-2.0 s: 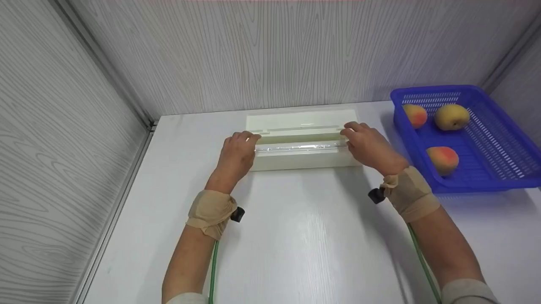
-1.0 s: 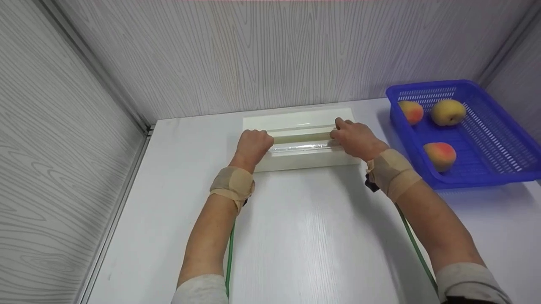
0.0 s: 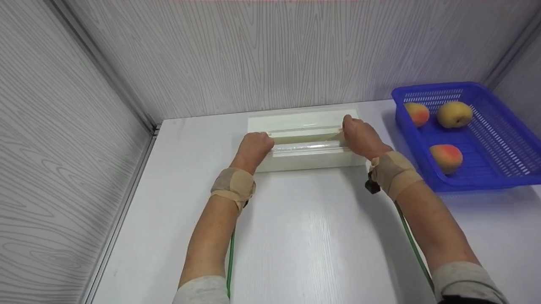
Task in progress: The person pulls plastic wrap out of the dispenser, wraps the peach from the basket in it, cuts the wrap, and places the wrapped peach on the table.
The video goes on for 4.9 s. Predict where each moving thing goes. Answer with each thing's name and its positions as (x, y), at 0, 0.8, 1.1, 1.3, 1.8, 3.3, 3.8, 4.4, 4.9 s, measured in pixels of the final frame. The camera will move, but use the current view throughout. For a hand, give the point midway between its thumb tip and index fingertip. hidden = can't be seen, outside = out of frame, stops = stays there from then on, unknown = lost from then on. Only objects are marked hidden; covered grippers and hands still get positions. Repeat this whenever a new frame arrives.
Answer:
clear plastic wrap: (305, 145) (306, 143) (306, 144) (306, 144) (305, 143) (304, 137) (304, 132) (304, 128) (304, 124)
left hand: (262, 139) (268, 144) (265, 141) (264, 140) (261, 135) (258, 127) (256, 117) (252, 112) (248, 105)
right hand: (344, 126) (338, 132) (337, 136) (339, 136) (340, 133) (342, 122) (346, 114) (347, 106) (349, 99)

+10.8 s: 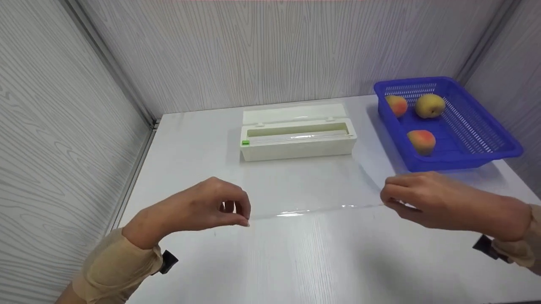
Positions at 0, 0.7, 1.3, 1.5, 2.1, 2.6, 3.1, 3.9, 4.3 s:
clear plastic wrap: (306, 176) (307, 197) (305, 201) stops
left hand: (243, 220) (252, 261) (255, 268) (253, 270) (249, 276) (259, 251) (275, 212) (282, 206) (283, 205)
right hand: (386, 202) (365, 247) (364, 256) (364, 259) (373, 264) (378, 241) (382, 188) (416, 123) (421, 109)

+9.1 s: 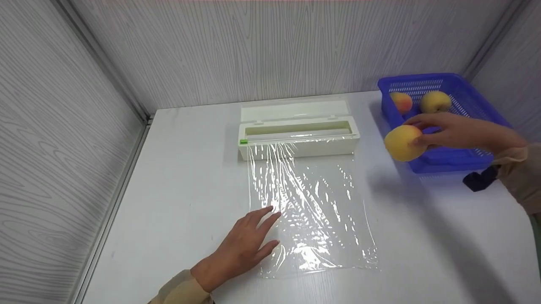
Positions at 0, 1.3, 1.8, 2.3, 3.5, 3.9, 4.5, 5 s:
yellow-red peach: (405, 143) (343, 186) (328, 202) (320, 217) (314, 235) stops
left hand: (276, 223) (288, 220) (309, 212) (310, 216) (310, 232) (306, 229) stops
right hand: (403, 133) (343, 177) (327, 193) (321, 207) (311, 228) stops

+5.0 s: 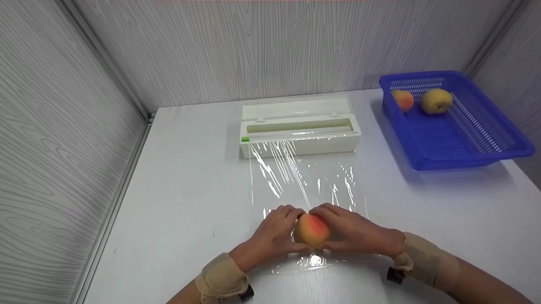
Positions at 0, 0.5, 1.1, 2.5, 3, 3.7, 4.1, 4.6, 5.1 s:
clear plastic wrap: (309, 198) (309, 198) (309, 198) (308, 196) (308, 192) (307, 188) (307, 186) (306, 183) (306, 180)
yellow-red peach: (313, 230) (313, 230) (313, 231) (313, 231) (314, 229) (313, 222) (311, 219) (310, 214) (309, 208)
left hand: (305, 228) (305, 226) (285, 261) (283, 248) (280, 236) (275, 220) (273, 210) (274, 201) (279, 193)
right hand: (310, 227) (312, 224) (339, 249) (342, 243) (339, 232) (331, 213) (326, 207) (323, 198) (320, 191)

